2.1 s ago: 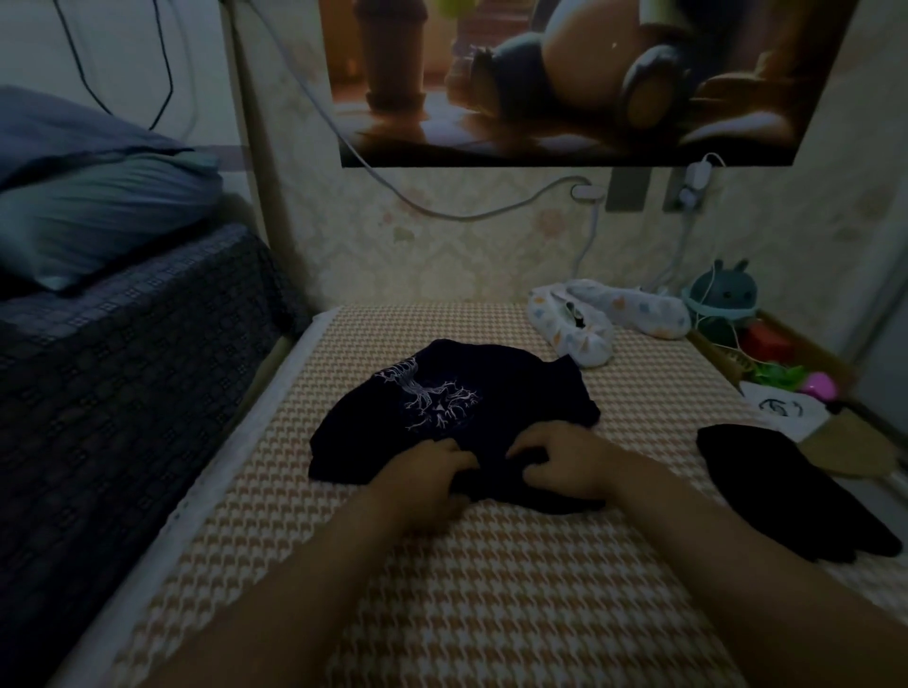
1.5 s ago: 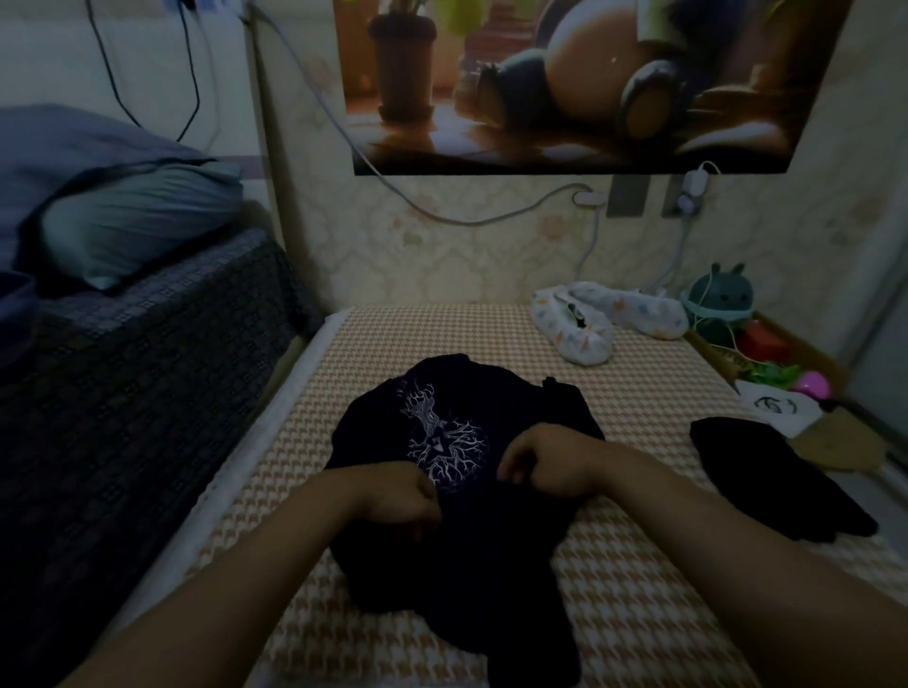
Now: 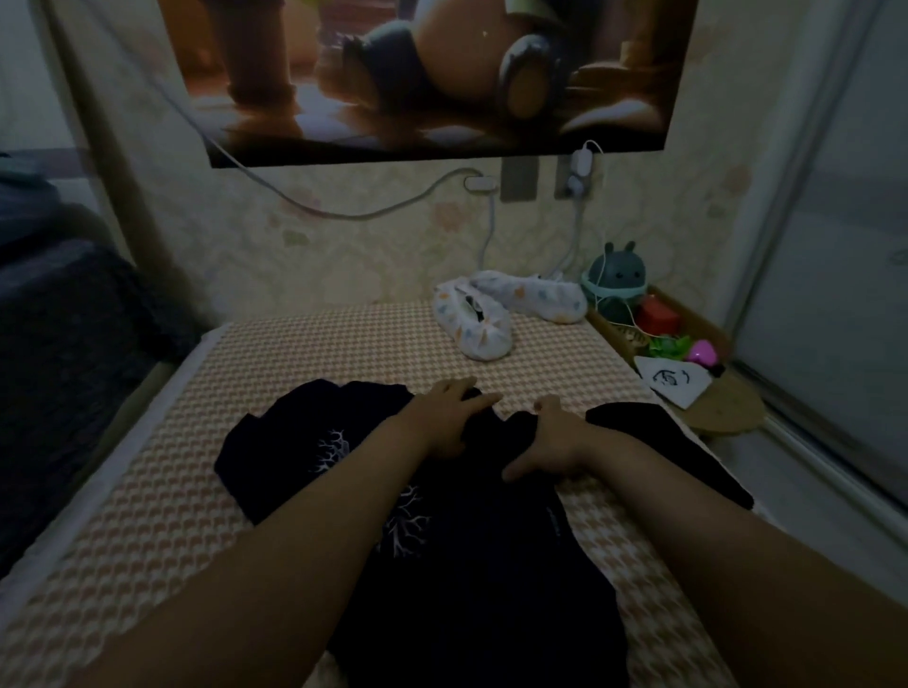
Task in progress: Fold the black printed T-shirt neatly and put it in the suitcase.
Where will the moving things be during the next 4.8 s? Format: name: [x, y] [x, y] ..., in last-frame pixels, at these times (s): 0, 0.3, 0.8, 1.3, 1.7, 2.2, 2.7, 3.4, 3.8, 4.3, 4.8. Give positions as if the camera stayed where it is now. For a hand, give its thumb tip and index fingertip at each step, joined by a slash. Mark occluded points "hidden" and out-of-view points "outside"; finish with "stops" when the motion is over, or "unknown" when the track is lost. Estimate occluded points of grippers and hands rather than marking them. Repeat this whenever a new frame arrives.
black T-shirt with white tree print: [440, 518] [435, 512] [390, 482] [384, 449] [393, 495] [378, 558] [432, 516] [379, 513] [355, 480] [337, 499] [317, 516]
left hand: [461, 440]/[494, 395] [434, 417]/[442, 414] [308, 413]/[334, 395] [305, 493]/[311, 488] [354, 615]/[392, 513] [366, 592]/[368, 591] [404, 404]/[411, 402] [275, 412]/[283, 396] [281, 397]/[282, 353] [329, 483]/[313, 488] [295, 636]/[300, 600]
right hand: [500, 476]/[539, 398] [509, 474]/[524, 474] [402, 425]/[386, 378] [389, 520]/[368, 517] [476, 510]/[449, 476] [446, 516]/[416, 539] [500, 432]/[514, 440] [463, 393]/[465, 392] [434, 367]/[430, 335] [425, 508]/[382, 484] [436, 525]/[420, 532]

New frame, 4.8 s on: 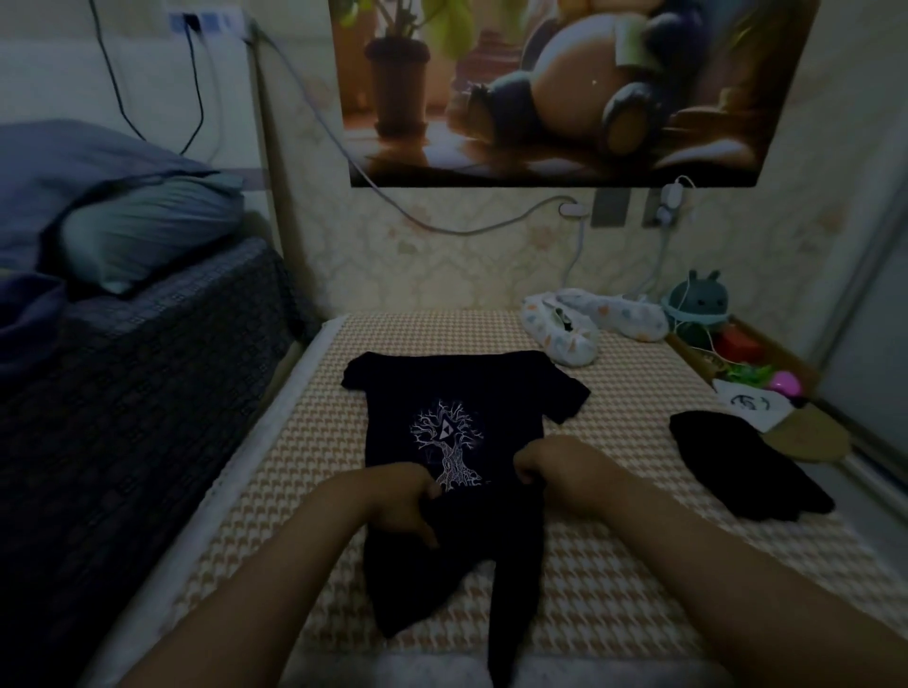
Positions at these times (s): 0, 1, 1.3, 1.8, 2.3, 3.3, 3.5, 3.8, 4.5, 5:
black T-shirt with white tree print: [454, 461] [447, 437] [464, 443] [475, 463] [457, 531] [478, 495] [483, 491] [462, 495] [452, 475] [468, 477]
left hand: [442, 543]/[438, 523] [404, 451]/[416, 458] [461, 463]/[462, 462] [414, 520]/[433, 497] [439, 529]/[425, 539] [608, 438]/[609, 456] [525, 390]/[532, 397] [384, 391]/[393, 363] [361, 345]/[354, 358] [377, 388]/[379, 373]
right hand: [545, 484]/[535, 485] [457, 530]/[445, 490] [519, 451]/[496, 457] [510, 573]/[490, 512] [490, 488]/[481, 504] [609, 394]/[609, 396] [550, 398]/[541, 382] [493, 394]/[493, 386] [407, 364]/[407, 367] [435, 378]/[429, 368]

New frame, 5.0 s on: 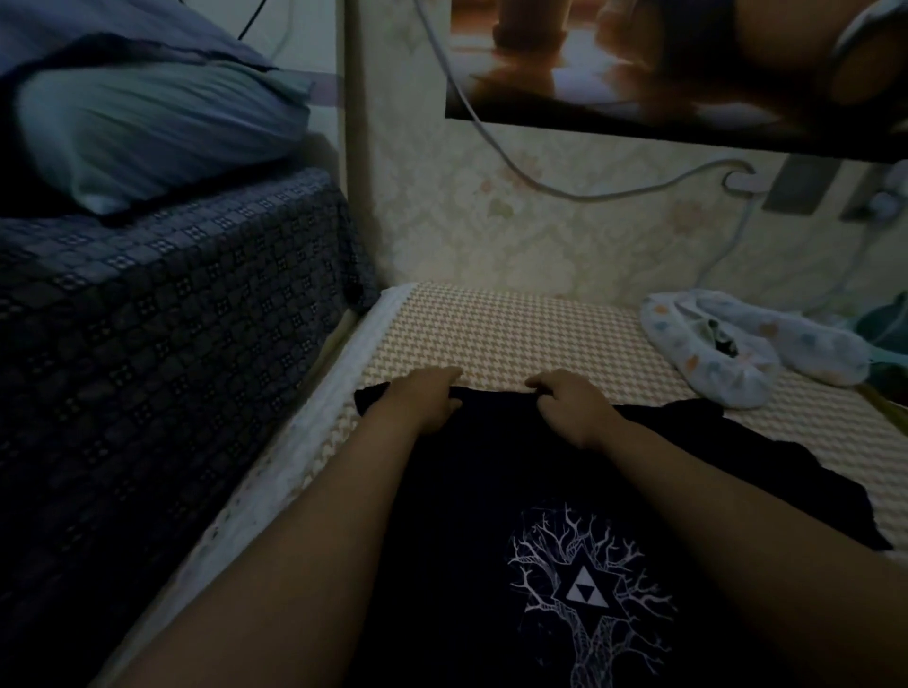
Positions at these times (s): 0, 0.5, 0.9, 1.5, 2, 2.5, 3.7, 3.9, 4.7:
black T-shirt with white tree print: [575, 553] [556, 551] [549, 544] [555, 530] [600, 517] [586, 541] [659, 654] [647, 601] [599, 441]
left hand: [455, 398]/[458, 375] [460, 372]/[470, 350] [507, 369]/[507, 370] [536, 388]/[528, 357] [663, 405]/[654, 408] [710, 484]/[688, 433] outside [573, 631]/[558, 633] [551, 511]/[559, 460]
right hand: [539, 397]/[527, 380] [599, 385]/[587, 381] [639, 386]/[635, 387] [644, 414]/[629, 382] [797, 430]/[822, 437] [729, 496]/[723, 452] outside [834, 637]/[854, 660] [677, 539]/[656, 460]

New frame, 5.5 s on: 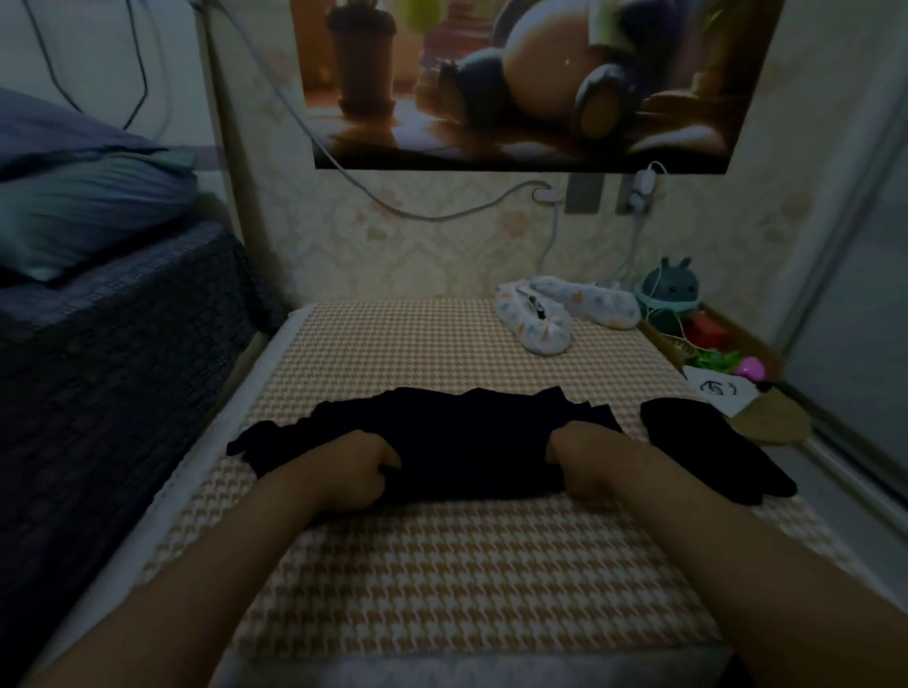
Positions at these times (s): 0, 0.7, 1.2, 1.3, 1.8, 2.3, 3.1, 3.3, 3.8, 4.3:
black T-shirt with white tree print: [454, 443] [435, 481] [422, 468] [421, 467] [429, 459] [429, 468] [457, 462] [459, 473] [476, 516] [466, 489]
left hand: [376, 469]/[395, 486] [338, 487]/[368, 448] [313, 372]/[298, 361] [333, 406]/[305, 381] [292, 462]/[288, 469] [336, 443]/[330, 436] [380, 374]/[386, 382] [400, 428]/[383, 450] [400, 403]/[387, 421] [403, 412]/[390, 412]
right hand: [563, 471]/[561, 469] [412, 465]/[400, 456] [470, 394]/[468, 407] [466, 400]/[462, 376] [395, 480]/[393, 451] [465, 426]/[457, 398] [519, 379]/[519, 382] [513, 430]/[516, 425] [561, 421]/[570, 428] [541, 412]/[543, 401]

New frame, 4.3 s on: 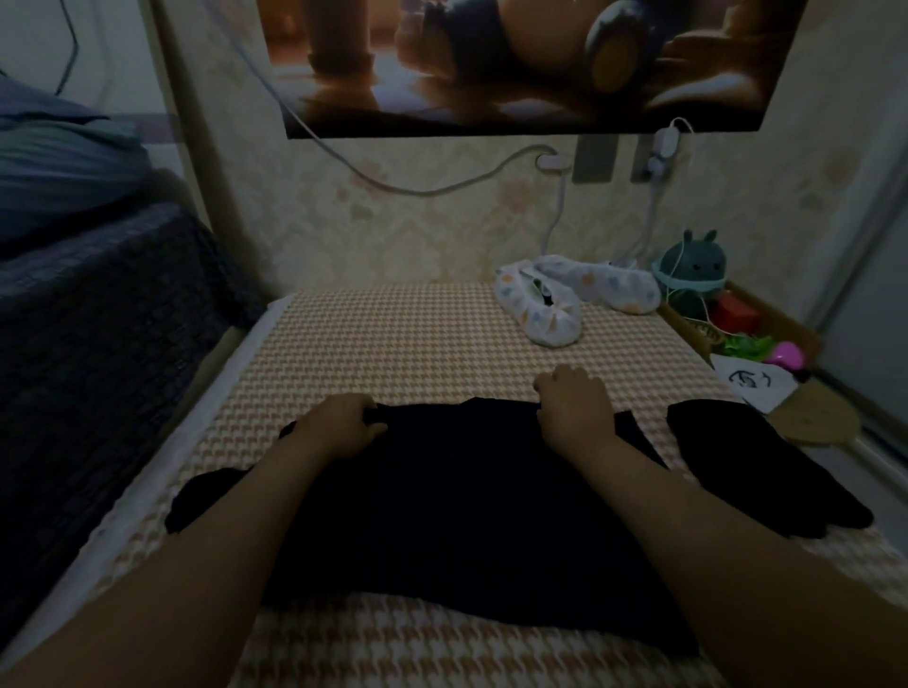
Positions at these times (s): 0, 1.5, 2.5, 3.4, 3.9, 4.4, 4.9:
black T-shirt with white tree print: [461, 511] [428, 493] [421, 507] [403, 529] [434, 525] [445, 566] [452, 558]
left hand: [386, 422]/[372, 421] [237, 517]/[229, 548] [238, 529]/[220, 563] [220, 588]/[244, 577] [215, 552]/[262, 546] [322, 626]/[326, 551] [516, 532]/[516, 482]
right hand: [548, 417]/[550, 405] [335, 587]/[337, 496] [446, 498]/[459, 524] [453, 533]/[460, 553] [616, 530]/[612, 489] [603, 672]/[561, 544] [596, 530]/[579, 476]

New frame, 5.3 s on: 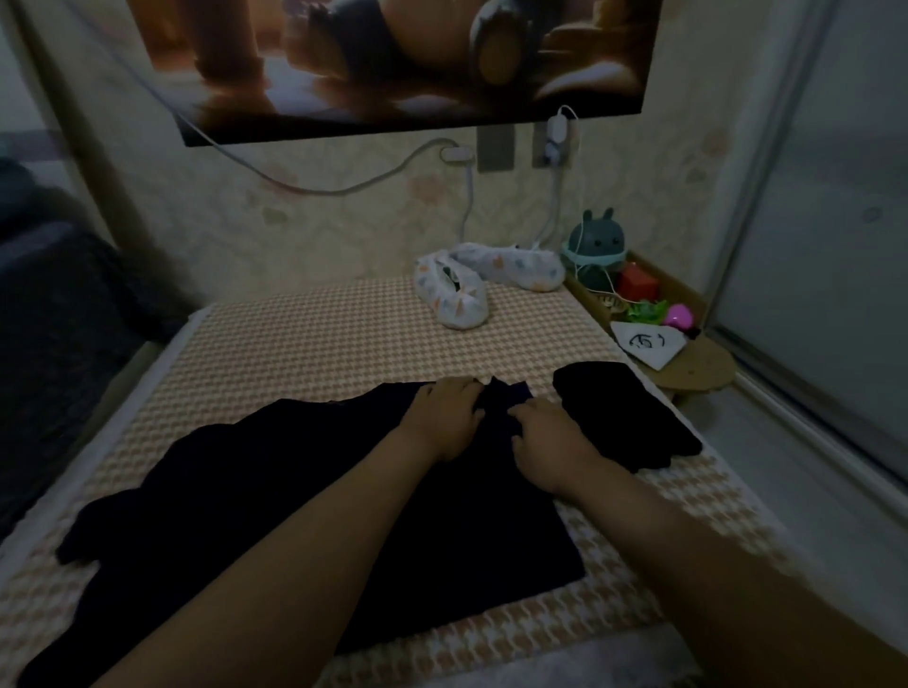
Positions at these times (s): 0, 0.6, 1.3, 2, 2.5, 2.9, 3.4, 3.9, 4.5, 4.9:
black T-shirt with white tree print: [362, 511] [391, 512] [294, 535] [315, 534] [280, 529] [243, 550] [246, 543] [233, 547] [319, 518] [364, 513]
left hand: [482, 409]/[481, 384] [459, 378]/[467, 375] [258, 438]/[259, 463] [276, 427]/[284, 407] [336, 596]/[340, 501] [163, 531]/[191, 528] [45, 489]/[48, 514] [56, 485]/[45, 486] [301, 485]/[311, 477] [335, 481]/[342, 439]
right hand: [510, 435]/[509, 406] [481, 439]/[506, 434] [341, 481]/[343, 487] [364, 424]/[375, 389] [350, 477]/[352, 432] [288, 512]/[294, 476] [139, 514]/[134, 451] [76, 510]/[47, 466] [365, 406]/[361, 417] [428, 424]/[421, 425]

